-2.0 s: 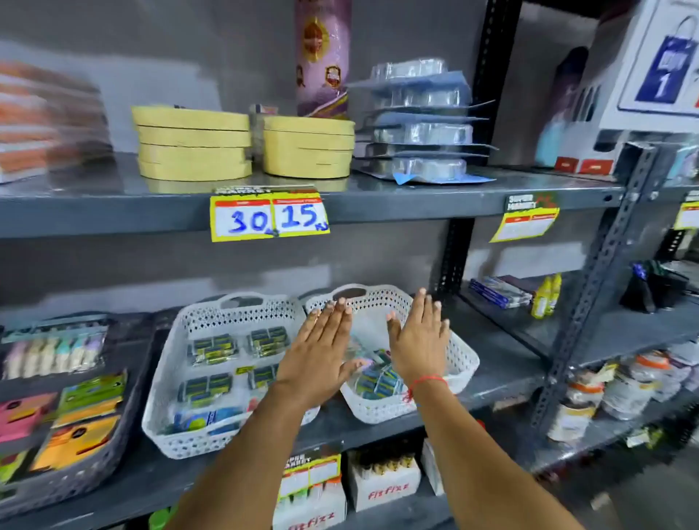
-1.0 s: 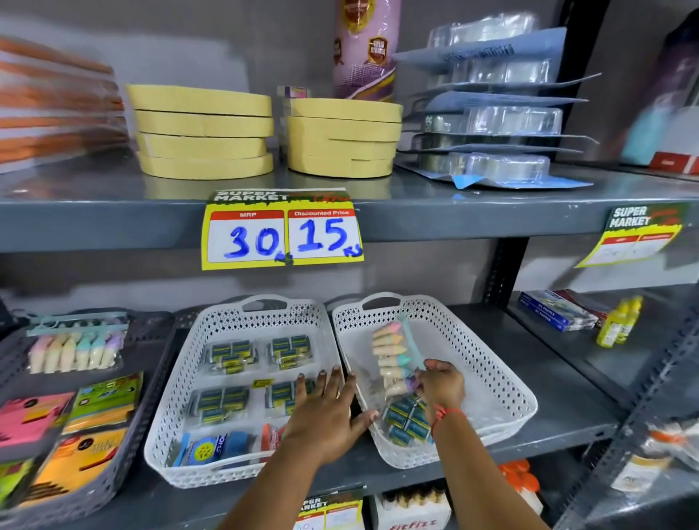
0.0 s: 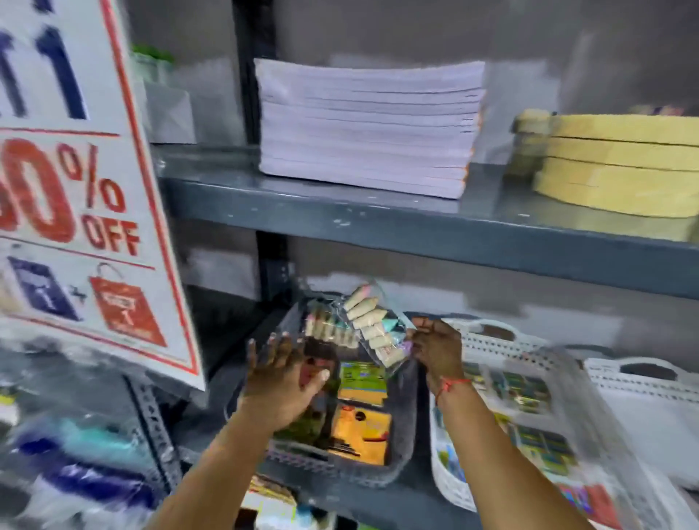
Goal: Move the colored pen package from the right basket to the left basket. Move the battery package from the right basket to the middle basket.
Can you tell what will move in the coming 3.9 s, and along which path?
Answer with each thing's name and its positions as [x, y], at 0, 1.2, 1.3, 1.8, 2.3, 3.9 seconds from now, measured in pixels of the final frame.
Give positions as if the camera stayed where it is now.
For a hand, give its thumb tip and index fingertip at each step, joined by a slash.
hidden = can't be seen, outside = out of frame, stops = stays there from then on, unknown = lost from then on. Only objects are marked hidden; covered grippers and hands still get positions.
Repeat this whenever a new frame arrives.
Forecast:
clear pouch of pastel pens: [377, 326] [335, 329] [335, 336] stops
green and yellow battery pack: outside outside outside outside outside [472, 416]
left hand: [326, 371]/[301, 335] [291, 368]/[264, 332] [302, 361]/[272, 329] [539, 429]/[502, 368] outside/[667, 477] [478, 423]/[436, 376]
right hand: [409, 342]/[409, 330] [368, 319]/[373, 301] [382, 316]/[389, 296] [570, 363]/[584, 343] outside [486, 418]/[491, 420]

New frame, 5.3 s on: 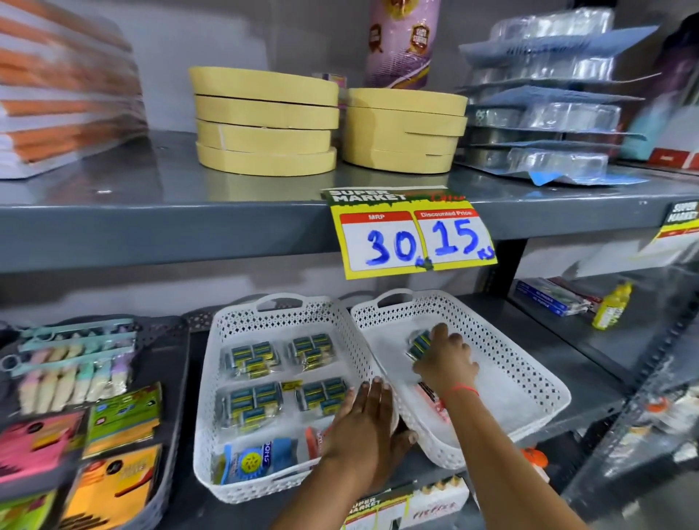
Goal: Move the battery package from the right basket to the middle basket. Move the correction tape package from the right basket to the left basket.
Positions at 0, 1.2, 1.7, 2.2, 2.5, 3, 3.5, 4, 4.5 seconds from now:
green and yellow battery pack: [422, 348] [324, 392] stops
pink packet with black stripes: [433, 401] [433, 401] [441, 387] [430, 347] [302, 321] [40, 419] outside outside outside
left hand: [411, 426]/[387, 376] [419, 435]/[387, 375] [438, 450]/[412, 381] [407, 443]/[371, 379] [319, 455]/[285, 387] [20, 486]/outside outside outside [75, 400]/[88, 408]
right hand: [426, 364]/[438, 339] [401, 370]/[424, 349] [431, 411]/[458, 389] [419, 371]/[446, 340] [304, 347]/[323, 302] [79, 445]/[97, 373] [15, 482]/[15, 422] [18, 471]/[17, 416] [134, 390]/[129, 384]

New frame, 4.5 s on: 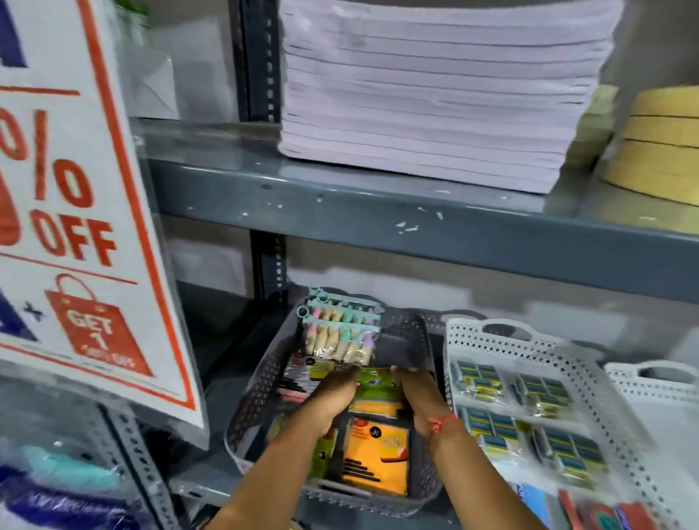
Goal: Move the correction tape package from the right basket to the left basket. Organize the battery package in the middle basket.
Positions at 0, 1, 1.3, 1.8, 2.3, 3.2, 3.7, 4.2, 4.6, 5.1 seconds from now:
green and yellow battery pack: [569, 454] [569, 454] [569, 454] [569, 454] [569, 454] [575, 458] [573, 457] [553, 451] stops
pink packet with black stripes: [303, 377] [303, 377] [318, 382] [310, 381] [305, 376] stops
left hand: [357, 363]/[353, 370] [348, 346]/[345, 356] [297, 340]/[318, 375] [288, 348]/[297, 361] [457, 347]/[461, 367] [559, 402]/[538, 431] [565, 401]/[542, 423] [471, 342]/[461, 353] [470, 349]/[466, 376] [484, 345]/[476, 364]
right hand: [390, 369]/[383, 362] [375, 381]/[369, 374] [334, 382]/[327, 385] [315, 384]/[317, 388] [496, 389]/[484, 391] [590, 421]/[596, 432] [588, 435]/[595, 450] [509, 370]/[510, 378] [498, 381]/[502, 390] [544, 390]/[528, 388]

